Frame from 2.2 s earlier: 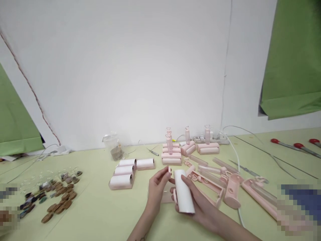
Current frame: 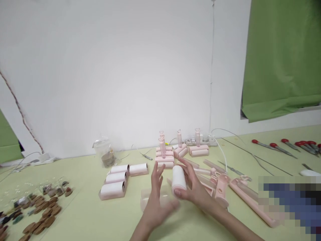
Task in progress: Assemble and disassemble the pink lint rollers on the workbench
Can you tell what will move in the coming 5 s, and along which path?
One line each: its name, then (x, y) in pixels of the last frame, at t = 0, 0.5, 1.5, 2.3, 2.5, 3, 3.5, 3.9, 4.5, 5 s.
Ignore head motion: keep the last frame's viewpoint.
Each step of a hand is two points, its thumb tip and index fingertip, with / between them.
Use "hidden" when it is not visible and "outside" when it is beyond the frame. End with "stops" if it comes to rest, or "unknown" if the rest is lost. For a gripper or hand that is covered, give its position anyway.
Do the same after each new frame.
white lint roll: (179, 181) (162, 189) (163, 194) (172, 202) (169, 200) (175, 213) (174, 214) (172, 211) (186, 194) (174, 220)
translucent pink roller cover: (150, 199) (150, 199) (150, 199) (150, 199) (150, 199) (150, 199) (150, 199) (150, 199) (154, 201) (172, 231)
pink roller housing: (197, 194) (197, 194) (187, 178) (180, 201) (178, 200) (181, 223) (181, 222) (183, 213) (184, 180) (174, 210)
left hand: (174, 191)/(159, 166) (161, 172)/(165, 177) (159, 176)/(159, 176) (175, 185)/(167, 177) (178, 190)/(168, 176) (181, 232)/(178, 207) (183, 240)/(180, 206) (180, 229)/(178, 199) (155, 215)/(147, 178) (179, 237)/(168, 194)
right hand: (175, 192)/(178, 160) (193, 171)/(196, 174) (185, 170)/(181, 172) (179, 185)/(174, 172) (180, 183)/(173, 174) (187, 217)/(181, 213) (189, 218)/(186, 221) (189, 224)/(181, 209) (183, 181)/(177, 173) (175, 216)/(165, 204)

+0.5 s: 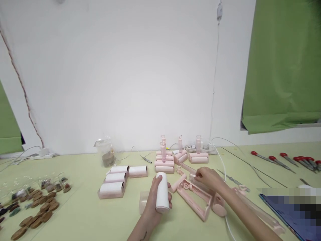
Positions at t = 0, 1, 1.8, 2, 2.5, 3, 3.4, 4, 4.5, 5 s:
white lint roll: (162, 191) (163, 196) (171, 205) (169, 202) (173, 217) (172, 218) (171, 214) (186, 198) (173, 224) (181, 226)
translucent pink roller cover: (145, 202) (145, 202) (145, 202) (145, 202) (145, 202) (145, 202) (145, 202) (155, 201) (173, 230) (178, 231)
pink roller housing: (192, 202) (187, 182) (179, 204) (177, 203) (178, 226) (179, 225) (181, 216) (184, 184) (172, 213) (180, 213)
left hand: (162, 175)/(165, 180) (159, 178)/(160, 179) (175, 188)/(167, 181) (179, 193)/(168, 180) (178, 236)/(177, 211) outside/(178, 210) (179, 232)/(177, 203) (153, 218)/(147, 180) outside/(167, 197) (171, 234)/(166, 198)
right hand: (193, 177)/(195, 180) (186, 174)/(182, 176) (179, 189)/(175, 176) (180, 186)/(173, 177) (185, 222)/(179, 217) (187, 222)/(184, 225) (188, 228)/(180, 212) (183, 184)/(178, 177) (174, 219)/(164, 206) (199, 179)/(200, 183)

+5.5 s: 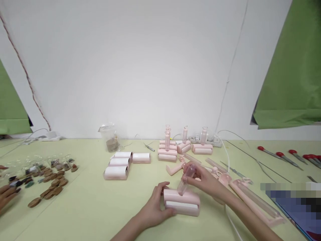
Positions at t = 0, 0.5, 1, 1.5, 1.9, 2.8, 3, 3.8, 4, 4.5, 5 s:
pink roller housing: (182, 197) (181, 197) (181, 196) (181, 197) (178, 196) (186, 202) (185, 199) (184, 201) (184, 203) (184, 200) (183, 204)
translucent pink handle tube: (186, 180) (193, 174) (189, 168) (187, 178) (182, 183) (179, 180) (179, 177) (179, 178) (180, 180) (180, 180) (180, 184)
left hand: (172, 214)/(168, 184) (173, 215)/(168, 186) (173, 214)/(168, 186) (173, 214)/(168, 186) (174, 214)/(168, 187) (194, 173)/(184, 182) (193, 173)/(182, 182) (189, 180)/(183, 185) (188, 181)/(183, 186) (187, 183)/(184, 185) (192, 194)/(184, 190)
right hand: (184, 175)/(185, 172) (192, 164)/(186, 157) (191, 163)/(183, 156) (182, 176)/(182, 178) (179, 187)/(183, 191) (185, 170)/(180, 169) (183, 172)/(181, 172) (177, 166)/(177, 171) (178, 165)/(176, 169) (178, 166)/(182, 174) (171, 169)/(164, 170)

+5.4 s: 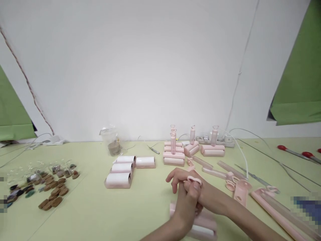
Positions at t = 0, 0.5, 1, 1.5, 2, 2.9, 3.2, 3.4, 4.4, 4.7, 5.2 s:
white lint roll: (200, 232) (197, 232) (193, 227) (218, 155) (218, 159) stops
translucent pink roller cover: (200, 237) (198, 239) (211, 184) (218, 158) (218, 162) stops
pink roller housing: (200, 220) (202, 226) (191, 216) (218, 149) (218, 154) stops
translucent pink handle tube: (193, 199) (193, 199) (191, 199) (225, 140) (217, 142) stops
pink handle cap with loop: (194, 181) (194, 181) (192, 180) (231, 130) (219, 131) stops
white lint roll: (118, 179) (118, 179) (118, 179) (118, 179) (118, 179) (205, 200) (205, 197) (209, 199) (208, 219) (204, 215) (182, 185)
translucent pink roller cover: (117, 185) (117, 185) (117, 185) (117, 185) (117, 185) (190, 192) (179, 180) (161, 184) (159, 193) stops
left hand: (198, 177)/(196, 187) (200, 195)/(202, 193) (181, 240)/(175, 198) (171, 223)/(166, 189) (116, 190)/(105, 175) (195, 171)/(184, 175) (177, 160)/(173, 165) (157, 173)/(155, 167) (189, 185)/(192, 174) (189, 187)/(196, 180) (176, 181)/(168, 165)
right hand: (182, 188)/(176, 192) (186, 190)/(179, 181) (194, 216)/(186, 196) (216, 146)/(217, 145) (219, 149)/(221, 143) (202, 182)/(190, 184) (199, 180)/(191, 181) (202, 180)/(192, 181) (195, 192)/(189, 207) (192, 194)/(186, 211) (199, 188)/(199, 188)

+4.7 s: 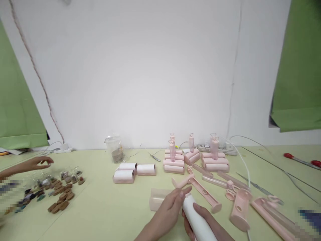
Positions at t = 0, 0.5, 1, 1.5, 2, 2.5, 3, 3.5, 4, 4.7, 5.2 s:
white lint roll: (198, 220) (177, 190) (192, 202) (194, 209) (200, 213) (192, 222) (166, 195) (175, 190) (189, 210) (189, 207) (186, 208)
pink roller housing: (205, 195) (205, 195) (205, 195) (205, 195) (205, 195) (205, 195) (205, 195) (207, 192) (200, 212) (201, 210) (196, 208)
left hand: (182, 191)/(191, 186) (171, 186)/(165, 171) (185, 203)/(177, 181) (185, 212)/(178, 186) (195, 221)/(188, 190) (197, 198)/(193, 191) (164, 175)/(168, 181) (168, 171)/(169, 174) (182, 187)/(181, 183) (180, 185)/(179, 181) (198, 196)/(185, 181)
right hand: (188, 200)/(182, 217) (195, 194)/(195, 194) (198, 190)/(191, 185) (199, 194)/(192, 192) (200, 221)/(198, 179) outside/(189, 191) (194, 166)/(198, 171) (197, 176)/(198, 181) (193, 189)/(190, 183) (194, 187)/(190, 181) (196, 189)/(191, 179)

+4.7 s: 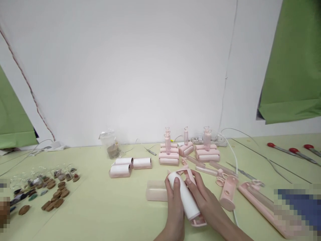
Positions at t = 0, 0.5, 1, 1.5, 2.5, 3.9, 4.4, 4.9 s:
white lint roll: (184, 195) (181, 196) (178, 206) (170, 220) (181, 212) (187, 217) (186, 221) (188, 222)
translucent pink roller cover: (156, 191) (156, 191) (156, 191) (156, 191) (183, 220) (187, 224) (186, 226) (189, 227)
pink roller housing: (195, 197) (190, 196) (185, 214) (179, 226) (179, 200) (186, 206) (181, 210) (181, 212)
translucent pink handle tube: (207, 171) (207, 171) (207, 171) (207, 171) (207, 171) (188, 186) (183, 189) (189, 191)
left hand: (176, 176)/(174, 173) (192, 185)/(180, 172) (184, 225)/(181, 198) (173, 239)/(176, 217) (178, 228)/(169, 194) (176, 227)/(172, 197) (180, 233)/(171, 197) (183, 235)/(172, 204)
right hand: (188, 178)/(185, 173) (190, 179)/(186, 170) (192, 214)/(187, 211) (185, 228)/(183, 223) (178, 204)/(174, 200) (185, 191)/(185, 184) (180, 194)/(188, 192) (182, 193)/(189, 191)

